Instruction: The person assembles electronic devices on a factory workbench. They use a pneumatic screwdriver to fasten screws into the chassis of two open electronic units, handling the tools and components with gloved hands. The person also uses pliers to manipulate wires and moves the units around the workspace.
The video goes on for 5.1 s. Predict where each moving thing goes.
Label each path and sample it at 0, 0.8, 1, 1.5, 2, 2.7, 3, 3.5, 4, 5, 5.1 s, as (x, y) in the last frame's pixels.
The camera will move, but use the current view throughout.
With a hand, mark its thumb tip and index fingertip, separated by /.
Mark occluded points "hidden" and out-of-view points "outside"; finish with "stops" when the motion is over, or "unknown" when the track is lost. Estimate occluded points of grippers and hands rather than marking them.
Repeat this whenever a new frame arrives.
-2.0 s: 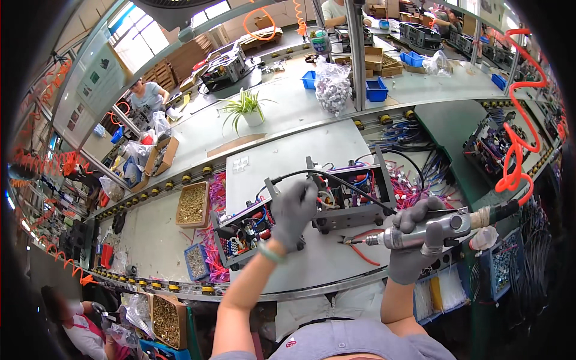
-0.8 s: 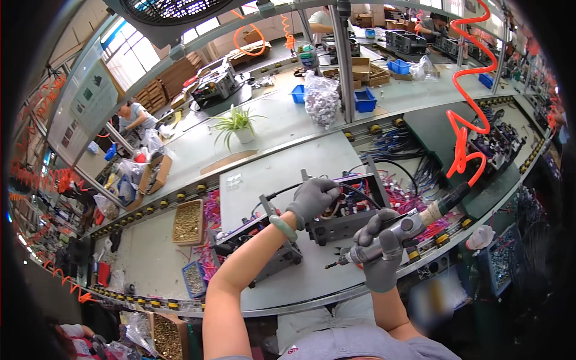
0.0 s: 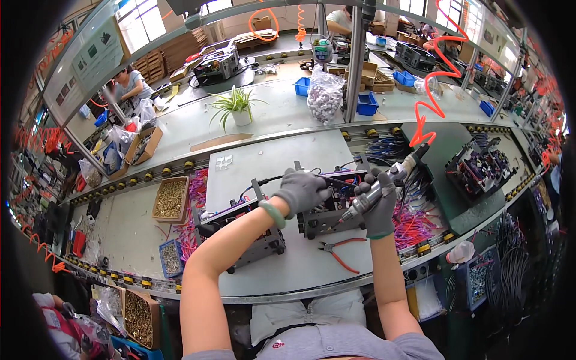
silver pneumatic screwdriver: (378, 190) (394, 163) (378, 159) (343, 153) (340, 146) (405, 246) (419, 242) (427, 234) (407, 196) (389, 167) (401, 174)
left hand: (323, 198)/(319, 193) (316, 201)/(313, 195) (316, 201)/(313, 195) (318, 199)/(319, 193) (296, 216)/(304, 214) (324, 240)/(338, 248) (307, 207)/(304, 207) (316, 209)/(312, 209) (318, 214)/(315, 214) (257, 217)/(251, 209) (190, 242)/(182, 238)
right hand: (382, 173)/(374, 170) (375, 157)/(378, 148) (354, 155)/(361, 147) (320, 160)/(327, 148) (319, 159)/(326, 146) (398, 260)/(395, 221) (428, 237)/(422, 209) (418, 232)/(419, 207) (388, 195)/(390, 177) (366, 182)/(367, 159) (383, 183)/(376, 162)

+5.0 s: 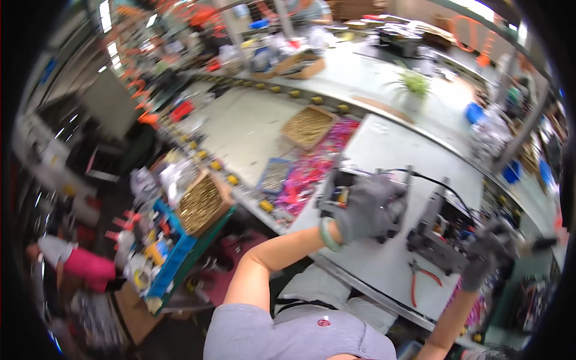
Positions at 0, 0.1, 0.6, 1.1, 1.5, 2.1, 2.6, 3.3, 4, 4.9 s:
silver pneumatic screwdriver: (506, 243) (510, 257) (446, 228) (437, 208) (452, 219) (434, 270) (439, 244) (389, 287) (393, 281) (389, 285)
open black electronic unit: (360, 202) (360, 202) (360, 202) (355, 170) (342, 170) (374, 196) (401, 177) stops
open black electronic unit: (447, 232) (447, 232) (447, 232) (449, 226) (429, 193) (459, 205) stops
left hand: (393, 200)/(393, 190) (314, 177)/(308, 168) (310, 182)/(305, 163) (323, 158)/(324, 137) (323, 188)/(296, 170) (337, 222)/(327, 200) (387, 211)/(373, 191) (278, 184)/(275, 179) (350, 234)/(353, 229) (268, 174)/(265, 175)
right hand: (485, 241)/(497, 222) (497, 252)/(503, 231) (451, 209)/(438, 209) (443, 189)/(442, 191) (450, 229)/(445, 214) (450, 263)/(444, 253) (434, 236)/(441, 230) (394, 286)/(389, 277) (403, 273)/(389, 275) (395, 273)/(385, 276)

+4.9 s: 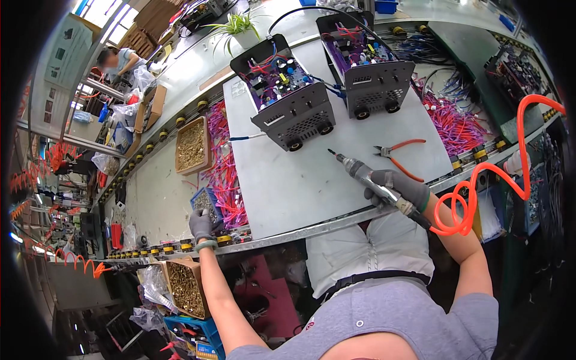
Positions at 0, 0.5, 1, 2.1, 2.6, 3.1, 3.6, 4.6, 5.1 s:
silver pneumatic screwdriver: (380, 189) (381, 189) (348, 219) (330, 207) (328, 200) (343, 198) (333, 204) (313, 203) (304, 200)
left hand: (206, 210)/(205, 212) (205, 209)/(207, 207) (263, 178)/(274, 183) (258, 131)/(272, 129) (263, 116)/(277, 115) (260, 122)/(263, 125) (260, 111)/(270, 111) (269, 115)/(278, 113) (263, 114)/(276, 111)
right hand: (373, 175)/(368, 187) (373, 176)/(368, 185) (348, 233)/(337, 215) (317, 191)/(310, 188) (314, 181)/(306, 183) (331, 180)/(319, 182) (324, 187)/(312, 187) (298, 177)/(293, 182) (295, 175)/(283, 177)

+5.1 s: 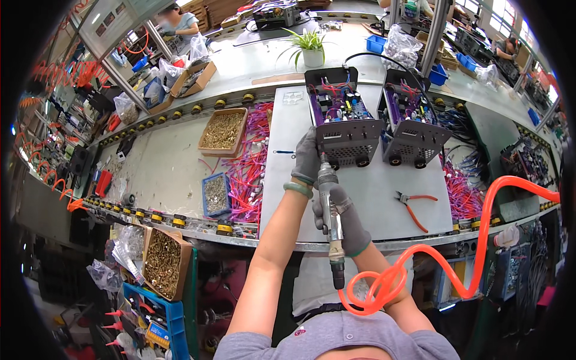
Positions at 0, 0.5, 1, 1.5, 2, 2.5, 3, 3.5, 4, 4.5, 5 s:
silver pneumatic screwdriver: (330, 216) (396, 248) (382, 252) (386, 250) (393, 240) (393, 207) (393, 213) (386, 210) stops
left hand: (314, 129)/(325, 131) (320, 202)/(321, 195) (325, 187)/(328, 189) (345, 178)/(350, 188) (363, 166)/(359, 165) (369, 127)/(364, 119) (365, 128)/(362, 116) (364, 128)/(354, 121) stops
right hand: (333, 190)/(317, 189) (395, 242)/(380, 234) (381, 251)/(367, 246) (386, 252)/(368, 241) (390, 235)/(377, 223) (392, 185)/(379, 191) (393, 190)/(375, 196) (388, 190)/(373, 192) (378, 189)/(368, 192) (387, 183)/(369, 183) (388, 180)/(369, 183)

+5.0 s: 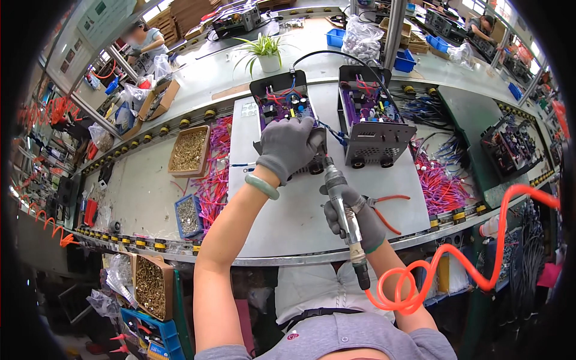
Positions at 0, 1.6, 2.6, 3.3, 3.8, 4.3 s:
silver pneumatic screwdriver: (346, 219) (374, 247) (372, 254) (364, 245) (362, 243) (377, 262)
open black electronic unit: (288, 124) (291, 149) (291, 125) stops
left hand: (319, 134)/(307, 126) (319, 197)/(324, 178) (302, 218)/(301, 214) (307, 210)/(306, 205) (306, 201)/(305, 198) (332, 183)/(336, 191)
right hand: (344, 189)/(325, 193) (367, 230)/(355, 232) (362, 229)/(355, 229) (347, 226)/(339, 224) (347, 236)/(338, 232) (369, 261)/(353, 243)

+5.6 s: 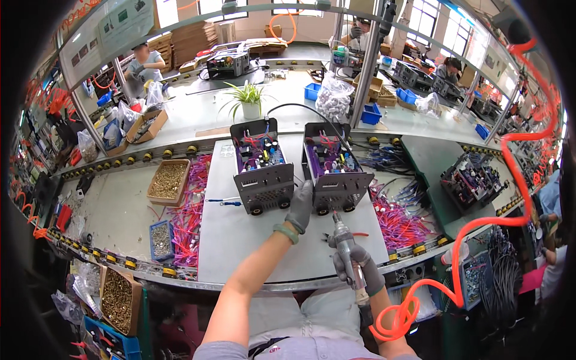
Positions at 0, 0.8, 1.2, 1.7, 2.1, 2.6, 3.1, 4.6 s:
silver pneumatic screwdriver: (348, 256) (331, 250) (353, 286) (327, 291) (327, 296) (323, 297) (321, 299) (373, 262)
left hand: (307, 180)/(317, 184) (308, 173)/(317, 177) (271, 228)/(275, 227) (267, 258)/(266, 254) (265, 256)/(262, 254) (261, 257)/(258, 255) (251, 255)/(250, 252) (341, 200)/(341, 190)
right hand: (349, 246)/(331, 245) (331, 230)/(315, 231) (353, 281)/(336, 274) (320, 292)/(310, 284) (318, 296)/(310, 289) (314, 298)/(309, 294) (312, 301)/(306, 294) (375, 257)/(354, 252)

